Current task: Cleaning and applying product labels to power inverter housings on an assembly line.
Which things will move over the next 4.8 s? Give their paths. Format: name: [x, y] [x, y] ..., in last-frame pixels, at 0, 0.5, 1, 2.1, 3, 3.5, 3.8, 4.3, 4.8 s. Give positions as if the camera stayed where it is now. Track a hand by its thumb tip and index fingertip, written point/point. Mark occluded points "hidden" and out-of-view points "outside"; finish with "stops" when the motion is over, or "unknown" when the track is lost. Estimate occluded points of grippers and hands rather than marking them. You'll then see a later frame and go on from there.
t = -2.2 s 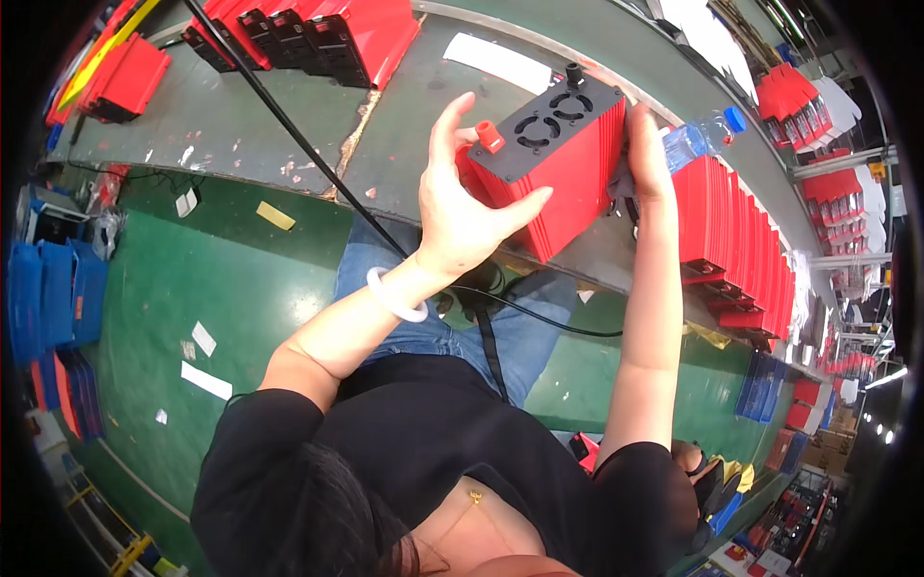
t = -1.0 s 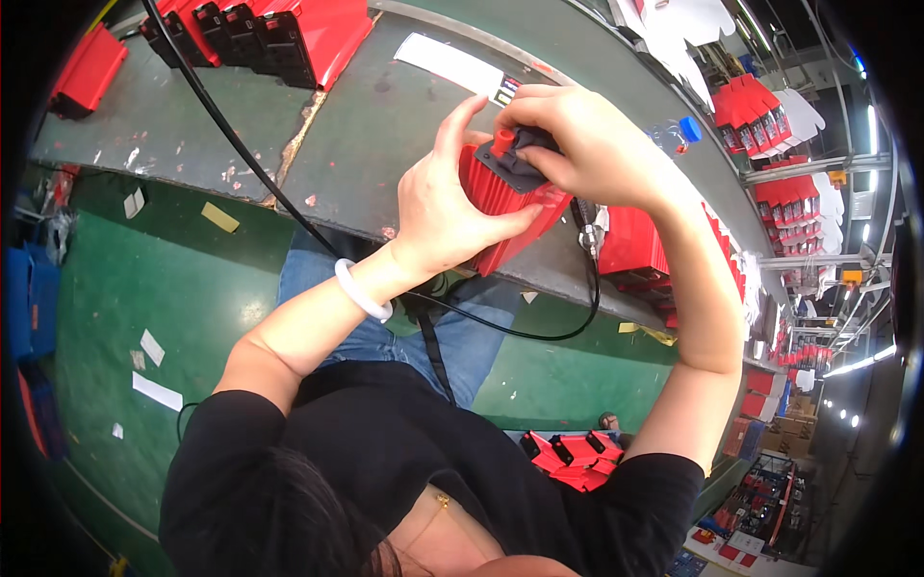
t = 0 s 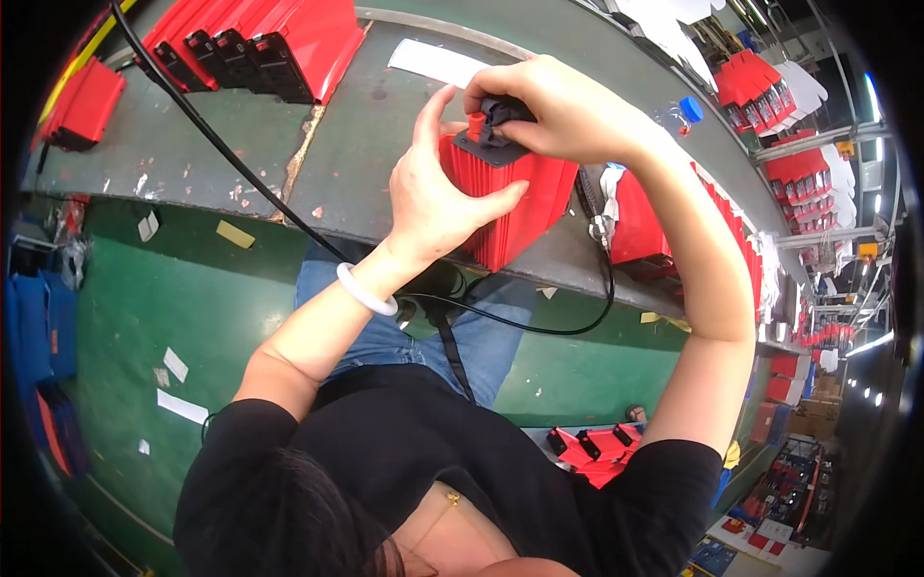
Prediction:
red power inverter housing: [513, 188] [520, 184] [525, 185] [523, 188] [531, 199] [451, 165] [450, 167] [449, 176] [468, 183]
dark gray cloth: [504, 121] [514, 115] [513, 102] [563, 121] [611, 171] [585, 107] [614, 72] [602, 85] [590, 100]
left hand: [520, 188]/[451, 91] [519, 189]/[448, 92] [523, 195]/[448, 91] [523, 199]/[445, 87] [533, 218]/[476, 97] [395, 141]/[381, 130] [405, 189]/[384, 165] [387, 227]/[358, 214] [409, 178]/[398, 157]
right hand: [508, 128]/[480, 109] [512, 132]/[480, 109] [511, 114]/[479, 104] [547, 125]/[553, 112] [579, 152]/[588, 148] [603, 82]/[599, 71] [605, 79]/[612, 68] [505, 93]/[510, 60] [483, 106]/[484, 76]

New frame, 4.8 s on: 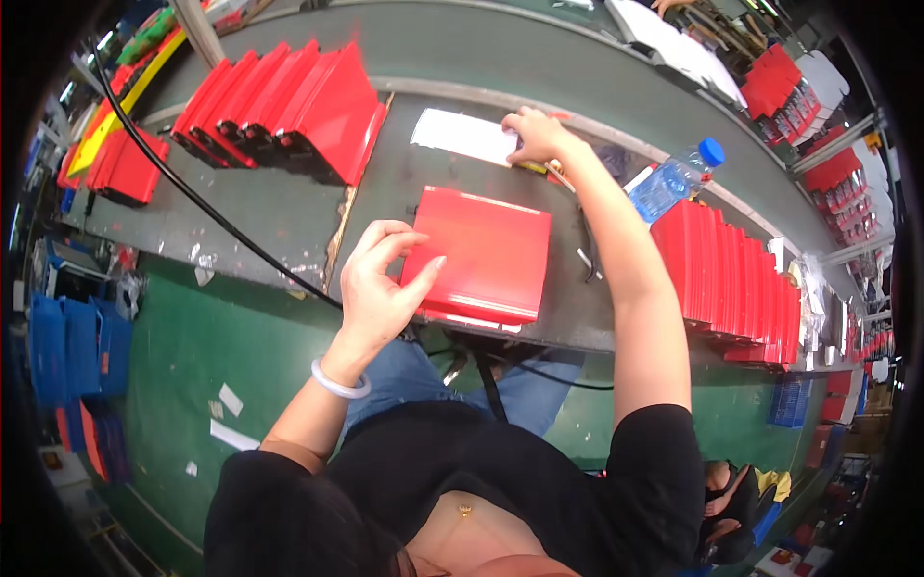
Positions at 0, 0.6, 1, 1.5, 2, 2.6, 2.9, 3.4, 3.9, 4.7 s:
yellow and black 1000W label: [537, 164] [541, 148] [573, 248] [584, 285] [559, 234] [529, 216] [536, 223] [645, 183] [736, 155] [523, 235]
white label backing paper: [463, 136] [458, 59] [389, 80] [554, 206] [498, 169] [460, 179] [459, 169] [544, 123] [461, 123] [468, 199]
left hand: [436, 264]/[425, 244] [424, 262]/[405, 219] [494, 151]/[450, 104] [531, 203]/[528, 166] [520, 189]/[527, 190] [520, 192]/[529, 182] [530, 197]/[537, 189] [485, 120]/[492, 123] [417, 107]/[403, 97] [453, 119]/[474, 116]
right hand: [516, 168]/[514, 135] [514, 107]/[524, 80] [515, 91]/[525, 71] [529, 98]/[542, 99] [552, 112]/[569, 96] [547, 201]/[548, 183] [555, 200]/[556, 186] [590, 138]/[581, 132] [702, 169]/[696, 158] [602, 209]/[601, 192]

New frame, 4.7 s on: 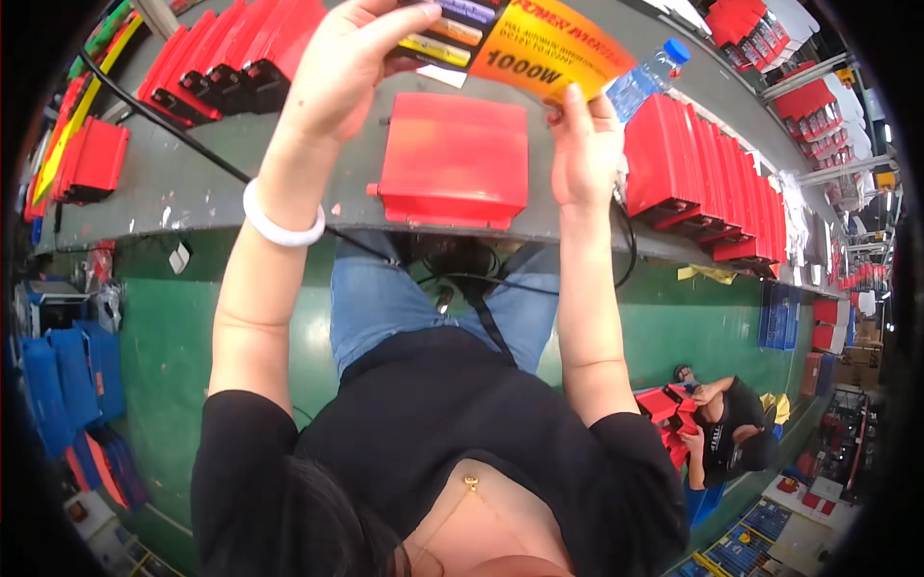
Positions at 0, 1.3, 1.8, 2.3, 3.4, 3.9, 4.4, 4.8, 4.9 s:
yellow and black 1000W label: [513, 40] [476, 129] [473, 152] stops
left hand: [425, 1]/[443, 2] [384, 114]/[382, 115] [393, 144]/[391, 138] stops
right hand: [575, 89]/[572, 77] [559, 157]/[565, 153] [552, 174]/[556, 161] stops

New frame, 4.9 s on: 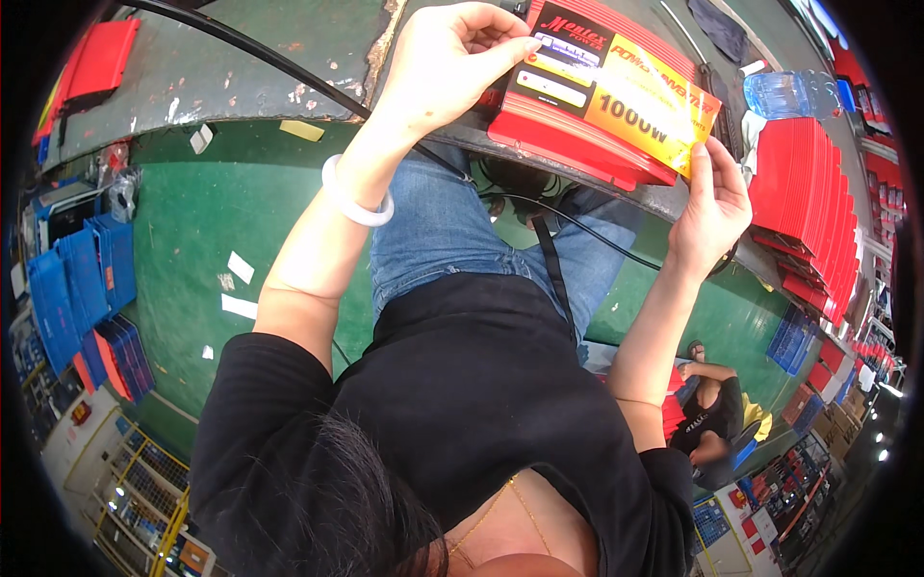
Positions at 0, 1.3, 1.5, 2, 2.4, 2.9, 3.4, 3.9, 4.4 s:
left hand: [529, 43]/[519, 37] [509, 44]/[504, 33] [507, 44]/[502, 33] [511, 46]/[507, 34] [515, 50]/[511, 38] [519, 51]/[514, 41] [511, 47]/[508, 34] [515, 44]/[508, 31] [505, 43]/[498, 31]
right hand: [699, 145]/[705, 133] [685, 144]/[704, 126] [681, 144]/[705, 128] [677, 142]/[703, 128] [674, 146]/[700, 132] [677, 147]/[701, 133] [674, 144]/[700, 131] [671, 142]/[699, 130] [667, 142]/[690, 128]

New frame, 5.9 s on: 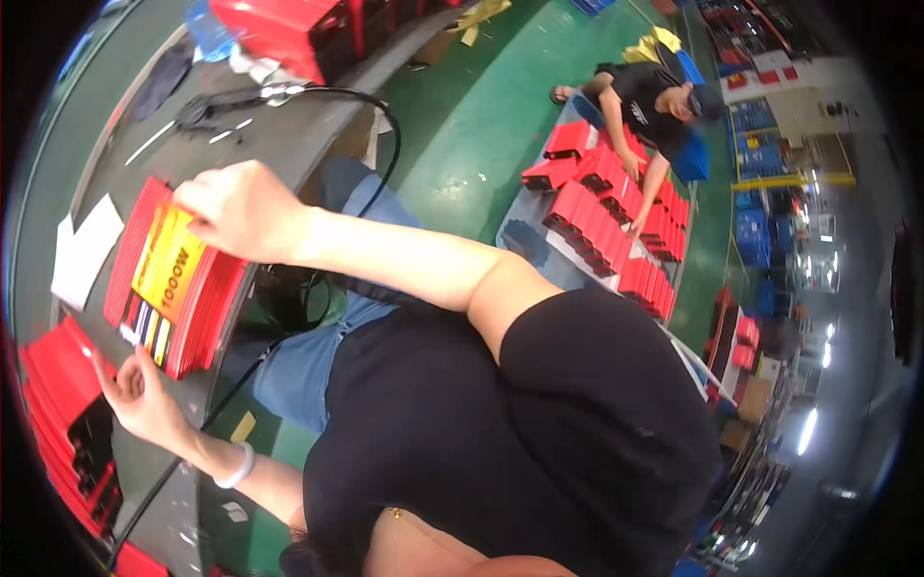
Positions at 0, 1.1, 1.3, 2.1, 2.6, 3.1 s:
left hand: [136, 350]/[99, 350] [165, 355]/[119, 337] [182, 311]/[136, 290] [204, 321]/[163, 293] [174, 367]/[136, 368] [204, 329]/[167, 307]
right hand: [194, 225]/[189, 205] [231, 249]/[241, 190] [245, 231]/[223, 180] [222, 316]/[172, 280] [202, 169]/[193, 157] [235, 217]/[205, 197]

